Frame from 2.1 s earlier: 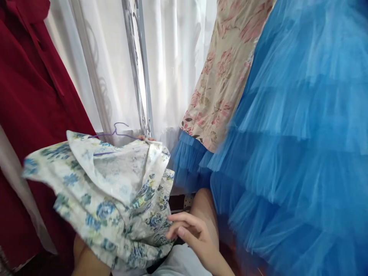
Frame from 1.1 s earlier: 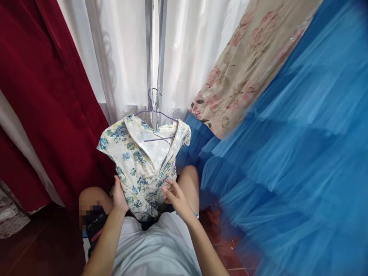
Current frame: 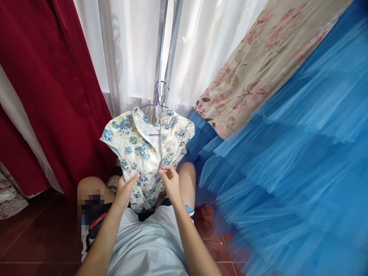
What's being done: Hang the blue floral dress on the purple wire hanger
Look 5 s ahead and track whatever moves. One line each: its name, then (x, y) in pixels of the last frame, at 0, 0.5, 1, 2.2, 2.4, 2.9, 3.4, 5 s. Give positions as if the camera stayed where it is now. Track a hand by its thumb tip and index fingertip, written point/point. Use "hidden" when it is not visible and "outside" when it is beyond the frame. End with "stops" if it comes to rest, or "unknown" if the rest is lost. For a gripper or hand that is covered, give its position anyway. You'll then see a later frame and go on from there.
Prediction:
blue floral dress: (147, 156) (148, 154) (149, 150) (150, 155) (150, 151) (163, 154) (163, 177) (149, 149)
purple wire hanger: (157, 117) (157, 117) (157, 117) (157, 117) (157, 117) (157, 117) (157, 117) (154, 107)
left hand: (140, 174)/(136, 168) (138, 175)/(135, 170) (152, 185)/(152, 180) (161, 116)/(161, 120) (139, 99)/(140, 102) (134, 143)/(132, 145) (176, 142)/(175, 144) (118, 101)/(122, 100)
right hand: (161, 171)/(162, 170) (155, 181)/(156, 185) (154, 185)/(155, 189) (162, 122)/(165, 127) (160, 130)/(162, 134) (175, 151)/(174, 154) (162, 166)/(164, 158) (170, 114)/(169, 119)

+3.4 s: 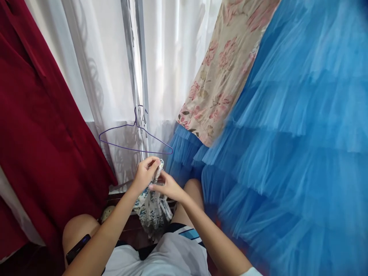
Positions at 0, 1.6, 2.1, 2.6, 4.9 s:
blue floral dress: (153, 201) (136, 172) (136, 185) (142, 182) (142, 179)
purple wire hanger: (136, 138) (135, 129) (134, 129) (136, 130) (144, 136)
left hand: (160, 160)/(161, 162) (99, 130)/(103, 128) (110, 129)/(111, 131) (122, 132)/(126, 130) (128, 198)/(141, 190)
right hand: (151, 188)/(153, 179) (150, 134)/(150, 139) unknown

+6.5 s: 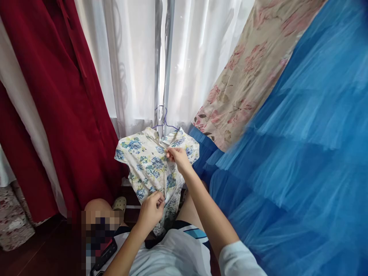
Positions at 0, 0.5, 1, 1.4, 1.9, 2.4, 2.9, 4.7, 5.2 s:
blue floral dress: (156, 170) (160, 174) (162, 169) (162, 166) (171, 172) (175, 191) (174, 197) (163, 175) (173, 166)
left hand: (163, 203)/(163, 205) (159, 171)/(163, 168) (165, 138)/(167, 138) (142, 118)/(136, 114) (140, 163)/(139, 161) (174, 161)/(174, 161) (163, 203)/(165, 200) (146, 135)/(146, 135) (144, 131)/(140, 132)
right hand: (168, 149)/(166, 155) (170, 135)/(169, 140) (167, 145)/(168, 151) (169, 159)/(170, 165) (178, 172)/(178, 177) (172, 194)/(167, 183) (180, 173)/(179, 170) unknown

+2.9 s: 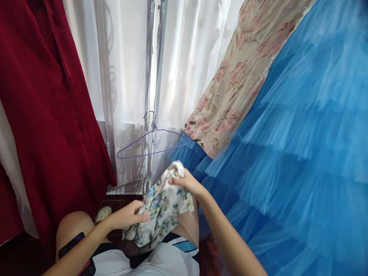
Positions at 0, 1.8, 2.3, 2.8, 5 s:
blue floral dress: (162, 207) (152, 183) (162, 173) (153, 184) (137, 183)
purple wire hanger: (154, 142) (160, 136) (156, 135) (148, 139) (148, 139)
left hand: (151, 215)/(153, 211) (135, 141)/(135, 140) (133, 136)/(128, 137) (123, 144)/(121, 147) unknown

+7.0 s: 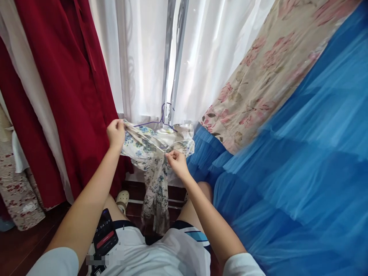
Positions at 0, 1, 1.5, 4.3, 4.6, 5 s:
blue floral dress: (158, 159) (174, 197) (169, 175) (163, 165) (160, 166) (161, 172)
purple wire hanger: (161, 127) (161, 127) (161, 127) (184, 128) (173, 125) (171, 135)
left hand: (123, 123)/(126, 125) (175, 181)/(177, 181) (158, 172)/(152, 177) unknown
right hand: (165, 154)/(168, 158) (179, 174)/(178, 176) (178, 134)/(181, 136) (200, 151)/(206, 135) (189, 145)/(193, 127) (180, 166)/(174, 150)

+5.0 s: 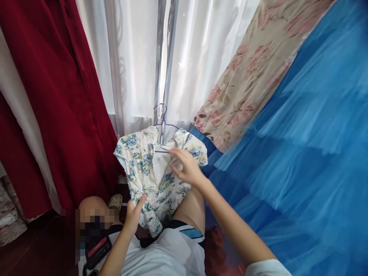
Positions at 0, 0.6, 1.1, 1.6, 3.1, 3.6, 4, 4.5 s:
blue floral dress: (155, 172) (155, 168) (155, 168) (162, 165) (160, 158) (174, 171) (180, 175) (161, 200)
left hand: (146, 196)/(145, 191) (142, 199)/(143, 196) (141, 200)/(141, 197) (158, 204)/(158, 207) (116, 132)/(118, 134) (162, 157)/(161, 160) (176, 167)/(175, 169) (144, 196)/(140, 202)
right hand: (173, 166)/(167, 150) (158, 193)/(157, 202) (162, 193)/(162, 203) (162, 201)/(165, 211) (172, 160)/(172, 165) (185, 184)/(187, 190) (170, 198)/(168, 192) (178, 174)/(177, 173)

